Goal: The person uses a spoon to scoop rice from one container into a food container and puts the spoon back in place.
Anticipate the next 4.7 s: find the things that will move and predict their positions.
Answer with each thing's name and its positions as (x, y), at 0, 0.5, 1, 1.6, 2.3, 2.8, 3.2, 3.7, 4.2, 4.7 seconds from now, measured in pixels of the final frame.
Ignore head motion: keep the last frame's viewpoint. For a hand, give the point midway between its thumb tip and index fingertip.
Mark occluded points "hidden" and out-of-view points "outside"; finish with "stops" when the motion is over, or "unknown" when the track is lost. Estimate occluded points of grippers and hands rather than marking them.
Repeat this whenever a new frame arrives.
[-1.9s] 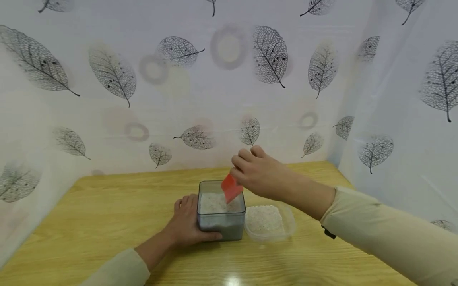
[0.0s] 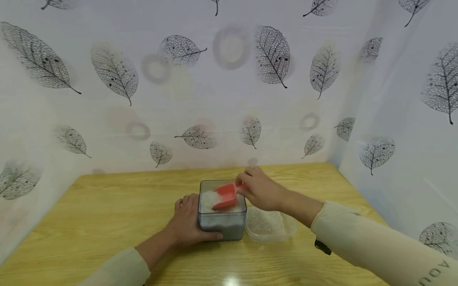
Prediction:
red plastic scoop: (228, 195) (220, 197) (221, 197) (229, 190) (252, 178) (272, 187) (270, 208) (273, 216) (283, 216) (284, 201)
right hand: (237, 191) (228, 193) (231, 192) (243, 186) (268, 177) (287, 188) (284, 205) (286, 211) (294, 211) (295, 196)

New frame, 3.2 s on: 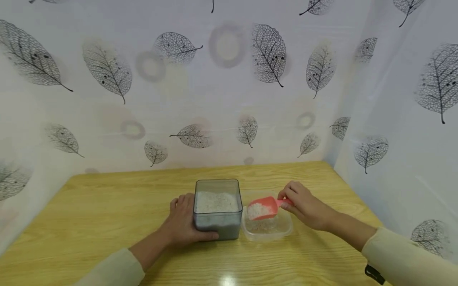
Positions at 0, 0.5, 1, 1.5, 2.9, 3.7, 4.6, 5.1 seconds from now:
red plastic scoop: (266, 207) (269, 215) (279, 215) (280, 201) (219, 198) (214, 200) (217, 195) (228, 188)
right hand: (280, 204) (282, 210) (290, 210) (291, 195) (228, 195) (224, 202) (230, 192) (242, 188)

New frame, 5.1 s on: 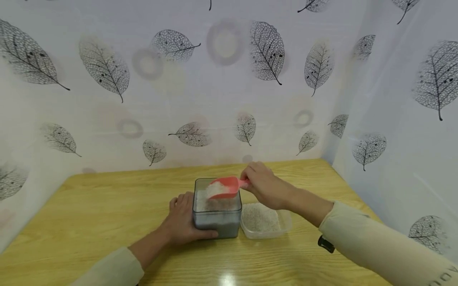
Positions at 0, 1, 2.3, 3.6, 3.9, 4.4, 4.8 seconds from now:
red plastic scoop: (227, 187) (273, 183) (302, 202) (273, 185) (260, 177) (233, 193) (230, 193)
right hand: (241, 186) (290, 183) (316, 200) (287, 183) (276, 175) (242, 183) (234, 181)

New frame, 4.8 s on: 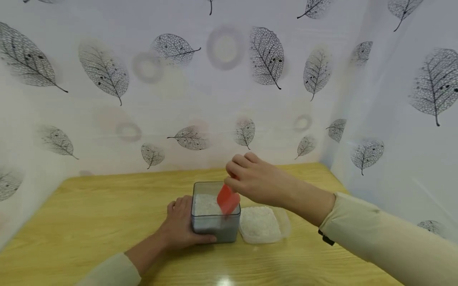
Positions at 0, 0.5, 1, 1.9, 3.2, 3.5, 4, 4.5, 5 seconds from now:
red plastic scoop: (229, 197) (224, 205) (224, 206) (220, 203) (251, 180) (262, 182) (266, 195) (267, 198) (268, 193)
right hand: (234, 185) (227, 195) (231, 203) (229, 203) (267, 180) (278, 183) (279, 193) (278, 198) (279, 190)

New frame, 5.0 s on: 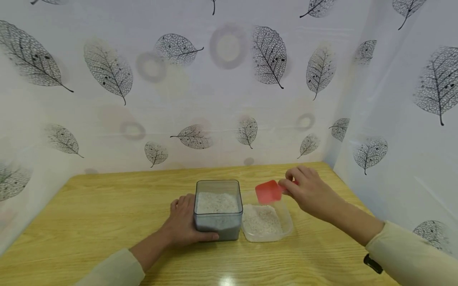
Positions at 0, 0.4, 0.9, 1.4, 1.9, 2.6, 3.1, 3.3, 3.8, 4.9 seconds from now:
red plastic scoop: (270, 191) (261, 170) (232, 188) (217, 202) (217, 204) (215, 204) (215, 204) (215, 203) (217, 201) (261, 179)
right hand: (281, 189) (275, 170) (244, 182) (226, 201) (223, 203) (223, 204) (223, 204) (223, 203) (229, 198) (276, 181)

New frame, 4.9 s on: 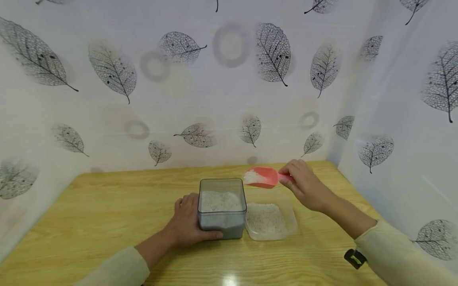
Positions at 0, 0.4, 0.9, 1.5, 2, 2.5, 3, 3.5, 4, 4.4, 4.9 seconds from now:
red plastic scoop: (265, 177) (284, 189) (292, 194) (293, 188) (265, 171) (234, 182) (223, 192) (220, 198) (217, 199) (218, 196) (223, 194)
right hand: (279, 180) (297, 189) (303, 193) (303, 186) (277, 167) (242, 175) (227, 189) (226, 196) (225, 196) (227, 193) (234, 189)

